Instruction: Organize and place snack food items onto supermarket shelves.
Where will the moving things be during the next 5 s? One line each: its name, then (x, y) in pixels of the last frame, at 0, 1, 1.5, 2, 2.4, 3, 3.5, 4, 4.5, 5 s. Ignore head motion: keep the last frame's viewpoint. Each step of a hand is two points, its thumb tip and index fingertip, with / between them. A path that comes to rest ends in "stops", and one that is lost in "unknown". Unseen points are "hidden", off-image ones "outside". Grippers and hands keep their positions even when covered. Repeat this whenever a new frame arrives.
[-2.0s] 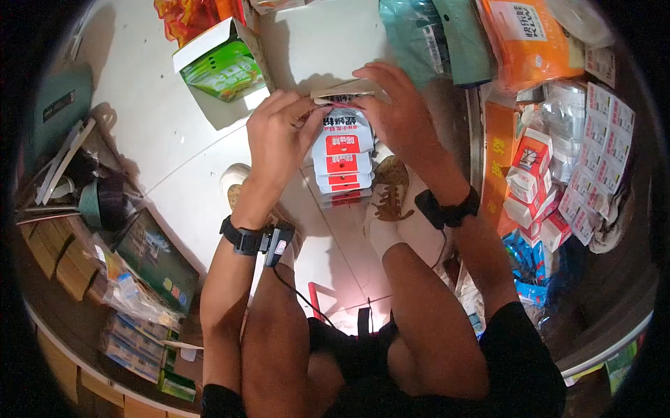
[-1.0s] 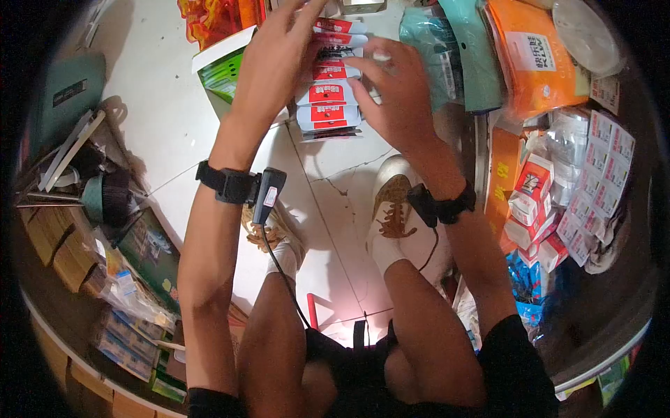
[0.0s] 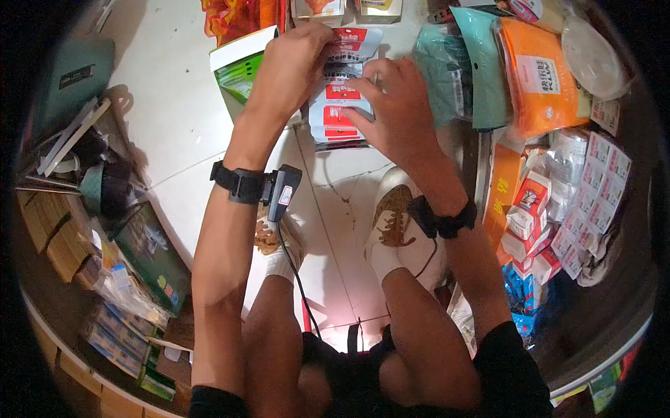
left hand: (325, 45)/(330, 35) (331, 42)/(326, 33) (336, 50)/(324, 39) (334, 48)/(326, 37) (337, 58)/(333, 40) (324, 83)/(334, 57) (328, 73)/(339, 46) (320, 65)/(327, 48) (325, 69)/(317, 51) (327, 67)/(319, 43)
right hand: (351, 100)/(356, 84) (353, 81)/(358, 75) (352, 41)/(360, 34) (352, 83)/(355, 83) (362, 89)/(363, 86) (353, 98)/(361, 91) (358, 112)/(355, 103) (367, 77)/(363, 67) (357, 65)/(365, 53) (360, 128)/(354, 107)

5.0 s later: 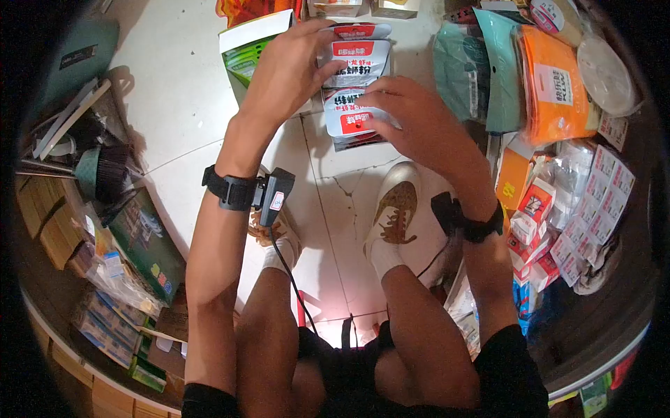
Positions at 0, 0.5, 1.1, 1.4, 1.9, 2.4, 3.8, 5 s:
display box of white and red snack packets: (354, 87) (356, 89) (356, 90) (355, 89) (356, 90) (360, 87) (357, 78) (368, 92)
left hand: (342, 60)/(335, 35) (352, 70)/(344, 34) (346, 62)/(343, 36) (337, 63)/(336, 30) (347, 66)/(340, 29) (348, 70)/(344, 35) (347, 40)/(324, 24) (359, 78)/(355, 54)
right hand: (371, 125)/(367, 104) (372, 71)/(371, 66) (377, 132)/(375, 113) (355, 70)/(357, 60) (375, 118)/(376, 110) (345, 129)/(346, 96) (322, 130)/(343, 87) (391, 118)/(382, 106)

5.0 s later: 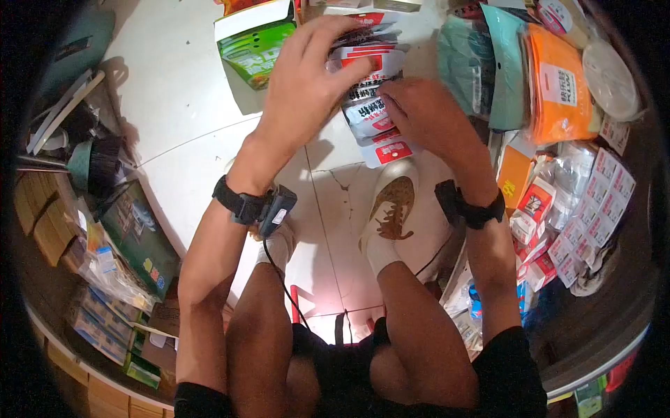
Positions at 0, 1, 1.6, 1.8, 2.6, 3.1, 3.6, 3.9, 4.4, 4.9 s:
left hand: (361, 68)/(357, 43) (355, 82)/(361, 70) (363, 97)/(356, 78) (364, 106)/(368, 81) (356, 108)/(359, 93) (354, 115)/(365, 91) (364, 111)/(367, 90) (367, 99)/(367, 82) (366, 92)/(365, 76) (367, 94)/(369, 81)
right hand: (391, 111)/(383, 99) (407, 105)/(403, 98) (416, 98)/(417, 92) (406, 117)/(402, 108) (399, 105)/(397, 96) (401, 106)/(397, 98) (410, 88)/(409, 78) (406, 117)/(404, 98) (404, 128)/(400, 108) (399, 116)/(404, 110)

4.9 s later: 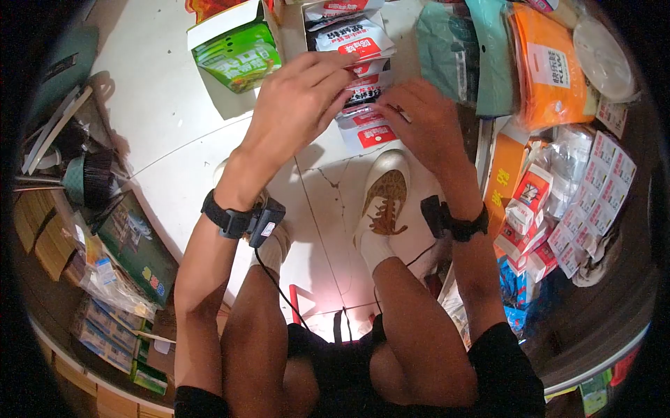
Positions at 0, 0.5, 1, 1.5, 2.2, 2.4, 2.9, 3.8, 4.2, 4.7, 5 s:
display box of white and red snack packets: (357, 71) (360, 70) (360, 71) (358, 69) (357, 55) (359, 55) (368, 59) (367, 63) (368, 68) (360, 84) (351, 76)
left hand: (344, 89)/(345, 75) (344, 93)/(348, 79) (333, 85)/(342, 75) (354, 111)/(345, 82) (354, 100)/(353, 89) (340, 5)/outside (327, 23)/(328, 4) (360, 64)/(342, 16) (352, 111)/(359, 24) (320, 107)/(288, 61) (352, 128)/(336, 110)
right hand: (380, 109)/(385, 102) (384, 99)/(390, 89) (392, 116)/(391, 107) (397, 116)/(397, 105) (382, 107)/(390, 103) (385, 107)/(413, 93) (413, 110)/(411, 93) (357, 96)/(406, 64) (381, 88)/(411, 64) (377, 161)/(422, 84) (373, 138)/(400, 67)

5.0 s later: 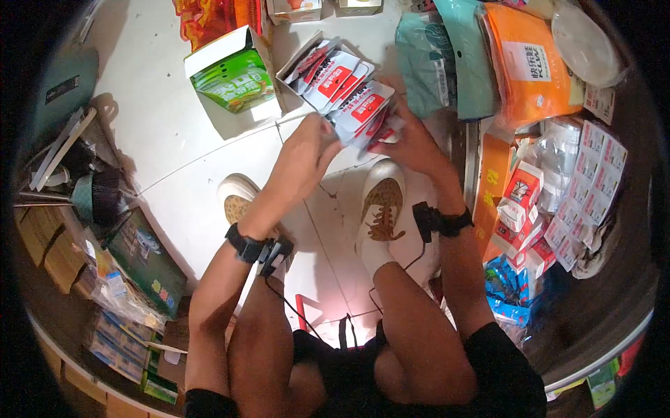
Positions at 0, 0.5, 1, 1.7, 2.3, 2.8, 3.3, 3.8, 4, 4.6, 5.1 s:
display box of white and red snack packets: (339, 92) (340, 95) (360, 97) hidden hidden hidden hidden hidden hidden hidden hidden
left hand: (342, 141)/(327, 125) (330, 142)/(300, 85) (320, 192)/(296, 88) unknown
right hand: (363, 149)/(385, 79) (355, 153)/(370, 80) (352, 200)/(406, 102) unknown

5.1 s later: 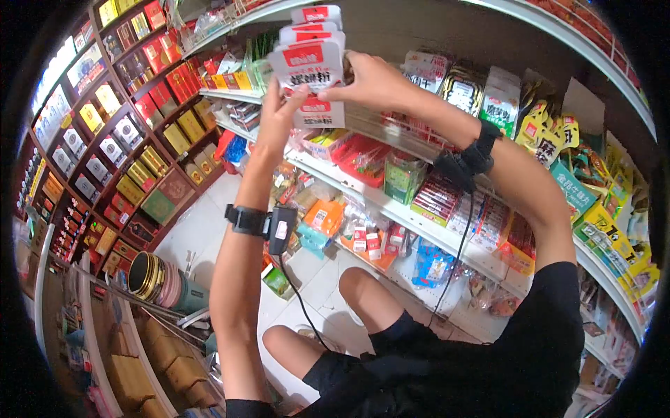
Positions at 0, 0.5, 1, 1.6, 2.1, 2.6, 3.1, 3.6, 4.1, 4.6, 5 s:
display box of white and red snack packets: (312, 71) (353, 61) (361, 73) (363, 78) (366, 83) (349, 119) hidden hidden hidden hidden hidden
left hand: (311, 84)/(294, 67) (368, 73)/(352, 53) (368, 85)/(362, 59) (359, 91)/(358, 71) (356, 95)/(352, 69) (318, 110)/(309, 94) (254, 269)/(256, 267) (238, 297)/(240, 293) (264, 293)/(259, 289) (268, 281)/(267, 283) (278, 290)/(272, 288)
right hand: (323, 96)/(339, 69) (381, 85)/(387, 67) (382, 78)/(393, 69) (385, 77)/(389, 70) (386, 80)/(392, 77) (376, 89)/(380, 79) (328, 189)/(318, 185) (246, 241)/(243, 238) (274, 273)/(269, 271) (274, 269)/(269, 265) (283, 279)/(277, 275)

